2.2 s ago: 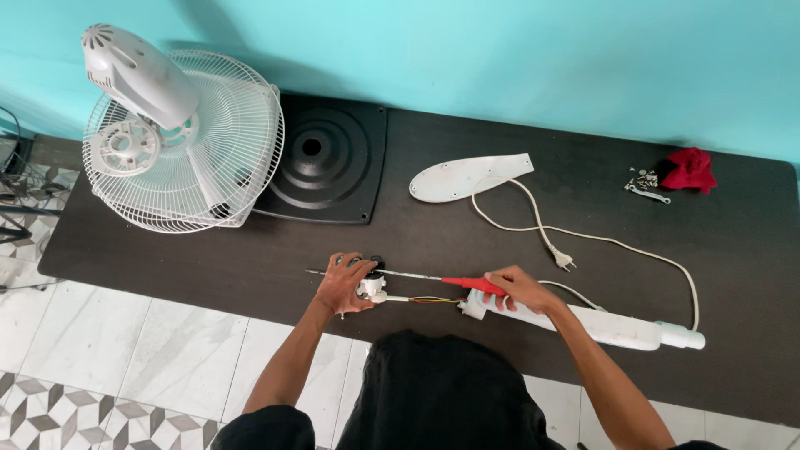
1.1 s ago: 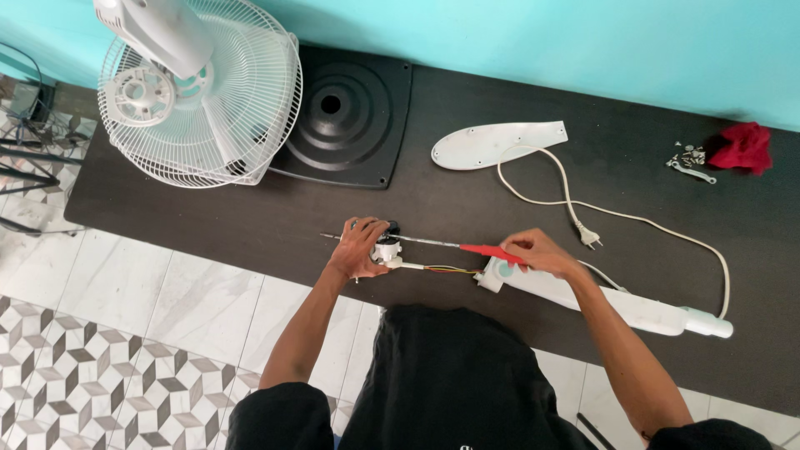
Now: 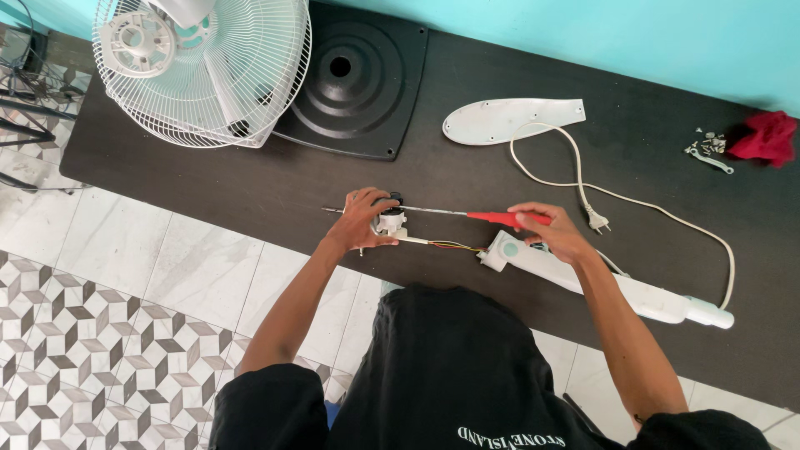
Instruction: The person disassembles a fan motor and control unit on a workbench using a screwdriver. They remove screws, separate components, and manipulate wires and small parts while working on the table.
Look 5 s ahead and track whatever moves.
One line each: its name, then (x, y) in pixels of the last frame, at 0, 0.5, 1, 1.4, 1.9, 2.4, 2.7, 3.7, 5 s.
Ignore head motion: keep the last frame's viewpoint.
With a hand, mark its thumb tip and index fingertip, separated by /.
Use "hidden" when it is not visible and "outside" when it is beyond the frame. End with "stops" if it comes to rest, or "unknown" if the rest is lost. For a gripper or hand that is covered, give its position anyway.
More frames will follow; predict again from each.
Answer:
left hand: (396, 245)/(396, 203) (393, 201)/(387, 198) (382, 204)/(386, 204) (380, 204)/(382, 203) (379, 204)/(381, 205) (382, 205)/(383, 202) (382, 205)/(383, 202) (382, 213)/(387, 212) (382, 217)/(388, 212)
right hand: (522, 214)/(512, 216) (522, 208)/(512, 203) (521, 214)/(513, 215) (521, 216)/(511, 213) (518, 213)/(509, 213) (514, 211)/(507, 220) (512, 231)/(506, 211) (496, 232)/(494, 215) (500, 211)/(494, 200)

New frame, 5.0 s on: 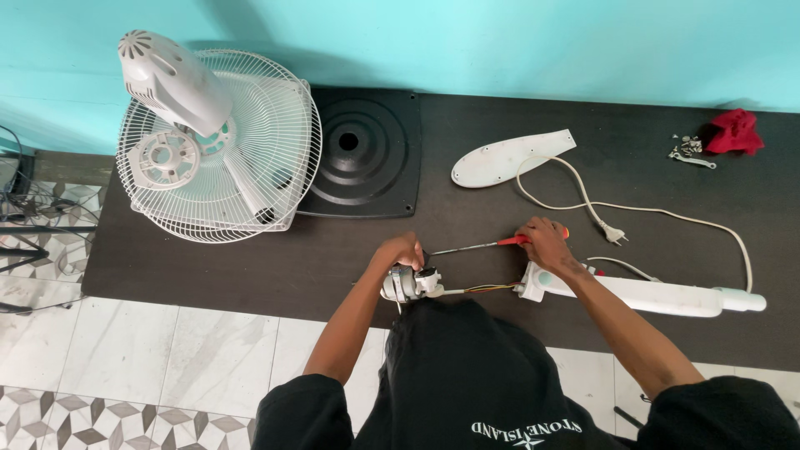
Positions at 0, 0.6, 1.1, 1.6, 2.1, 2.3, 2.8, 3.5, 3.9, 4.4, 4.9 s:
red-handled screwdriver: (500, 243) (491, 240) (493, 227) stops
fan motor with shaft and white gearbox: (409, 283) (412, 277) (410, 272) (416, 269) stops
small metal screw: hidden hidden hidden hidden (489, 256) (513, 258) (598, 247) (643, 183) hidden hidden hidden
left hand: (416, 269)/(420, 263) (421, 257)/(421, 255) (416, 251)/(419, 252) (448, 247)/(447, 243) (492, 259)/(490, 253) (516, 261)/(516, 254) (613, 246)/(613, 239) (630, 227)/(628, 212) (629, 230)/(628, 214) (621, 234)/(614, 233) (452, 268)/(426, 249)
right hand: (526, 245)/(517, 236) (495, 248)/(494, 235) (428, 270)/(432, 249) (454, 250)/(447, 250) (493, 257)/(487, 256) (513, 260)/(510, 259) (604, 248)/(598, 241) (645, 188)/(646, 187) (652, 184)/(653, 182) (607, 231)/(604, 227) (529, 251)/(523, 248)

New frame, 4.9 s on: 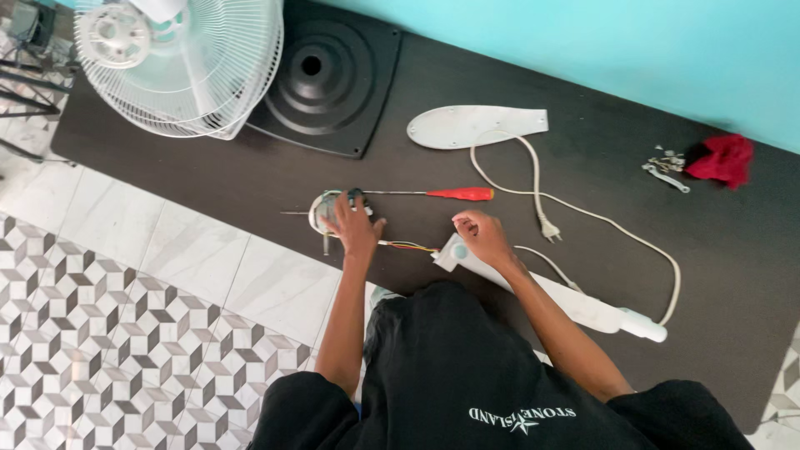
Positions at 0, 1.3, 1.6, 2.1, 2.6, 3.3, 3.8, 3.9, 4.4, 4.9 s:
red-handled screwdriver: (431, 194) (431, 194) (431, 194) (437, 196) (433, 235) (425, 266) (424, 262) (421, 260) (413, 263) (428, 255)
fan motor with shaft and white gearbox: (338, 214) (338, 219) (342, 217) (340, 218) (343, 220) (343, 225) (344, 228) (344, 225) (340, 232) (366, 208)
left hand: (383, 223)/(361, 199) (338, 235)/(359, 192) (340, 236)/(369, 215) (364, 249)/(369, 219) (360, 246)/(368, 223) (352, 248)/(357, 223) (326, 245)/(357, 206) (325, 246)/(359, 209) (323, 252)/(354, 216) (366, 221)/(376, 187)
right hand: (458, 224)/(455, 219) (370, 232)/(375, 221) (396, 224)/(397, 216) (452, 202)/(458, 192) (450, 269)/(452, 248) (448, 290)/(441, 266) (446, 285)/(441, 261) (446, 284)/(440, 261) (441, 291)/(437, 264) (456, 292)/(454, 262)

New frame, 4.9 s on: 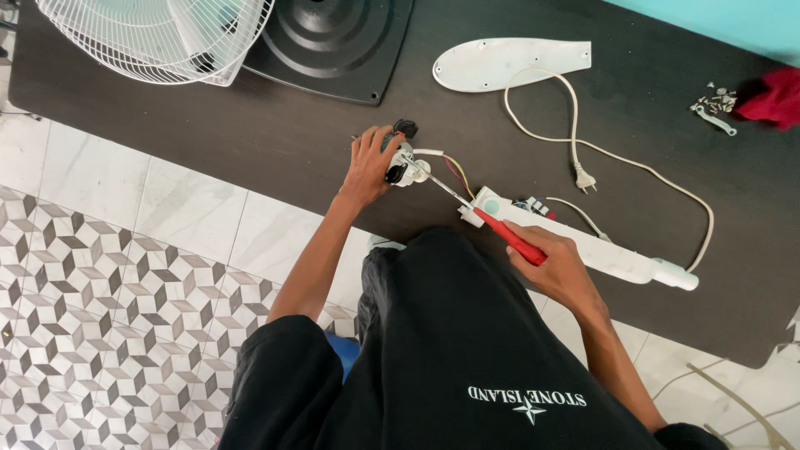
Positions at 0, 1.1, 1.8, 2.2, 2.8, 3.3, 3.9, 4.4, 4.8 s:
red-handled screwdriver: (480, 214) (494, 189) (500, 177) (506, 164) (505, 161) (505, 156) (511, 151) stops
fan motor with shaft and white gearbox: (398, 161) (403, 156) (408, 153) stops
left hand: (391, 176)/(404, 136) (392, 178)/(410, 131) (394, 177)/(419, 140) stops
right hand: (510, 253)/(507, 220) (530, 220)/(522, 192) (536, 204)/(535, 182) (539, 185)/(542, 158) (556, 166)/(554, 171) (567, 157)/(568, 168) (550, 171)/(554, 145) (548, 165)/(549, 147) (552, 162)/(560, 138)

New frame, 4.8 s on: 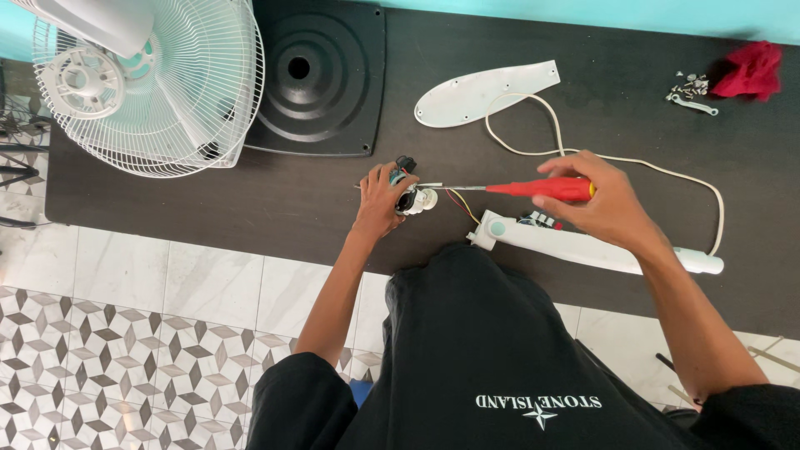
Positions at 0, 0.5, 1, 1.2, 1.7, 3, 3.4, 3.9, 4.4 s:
red-handled screwdriver: (498, 189) (497, 189) (499, 190) (501, 189) (502, 180) (497, 171) (499, 176) (500, 174) (504, 166)
right hand: (538, 197)/(542, 172) (539, 194)/(540, 168) (544, 178)/(546, 169) (546, 183)/(557, 182) (546, 196)/(543, 144) (539, 178)/(531, 137) (546, 169)/(548, 167) (545, 176)/(540, 166) (560, 175)/(547, 167)

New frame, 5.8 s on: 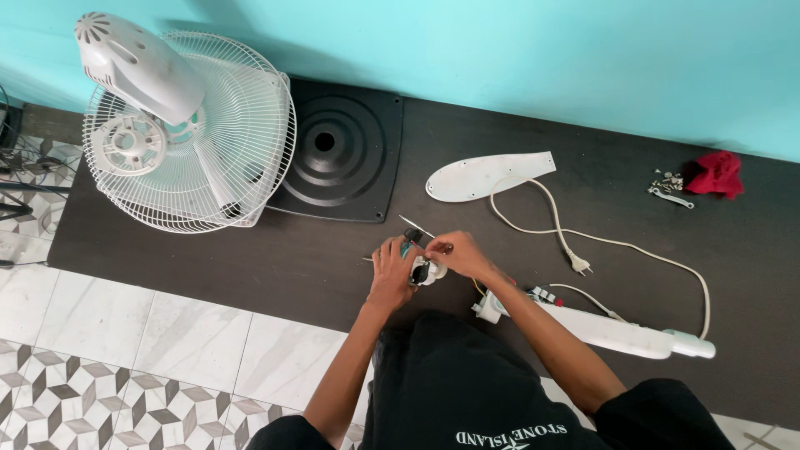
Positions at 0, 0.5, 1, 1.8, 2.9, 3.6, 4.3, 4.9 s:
fan motor with shaft and white gearbox: (416, 265) (415, 269) (414, 271) (414, 277) (414, 276) (425, 258) (424, 252) (435, 246)
left hand: (416, 285)/(420, 251) (412, 286)/(418, 251) (416, 286)/(420, 253) (410, 294)/(417, 261) (412, 293)/(417, 261) (417, 281)/(433, 243) (419, 272)/(432, 236) (430, 269)/(432, 225)
right hand: (429, 255)/(428, 252) (426, 260)/(424, 255) (429, 263)/(425, 257) (425, 274)/(426, 268) (429, 273)/(426, 264) (452, 246)/(448, 249) (456, 246)/(453, 248) (473, 238)/(469, 237)

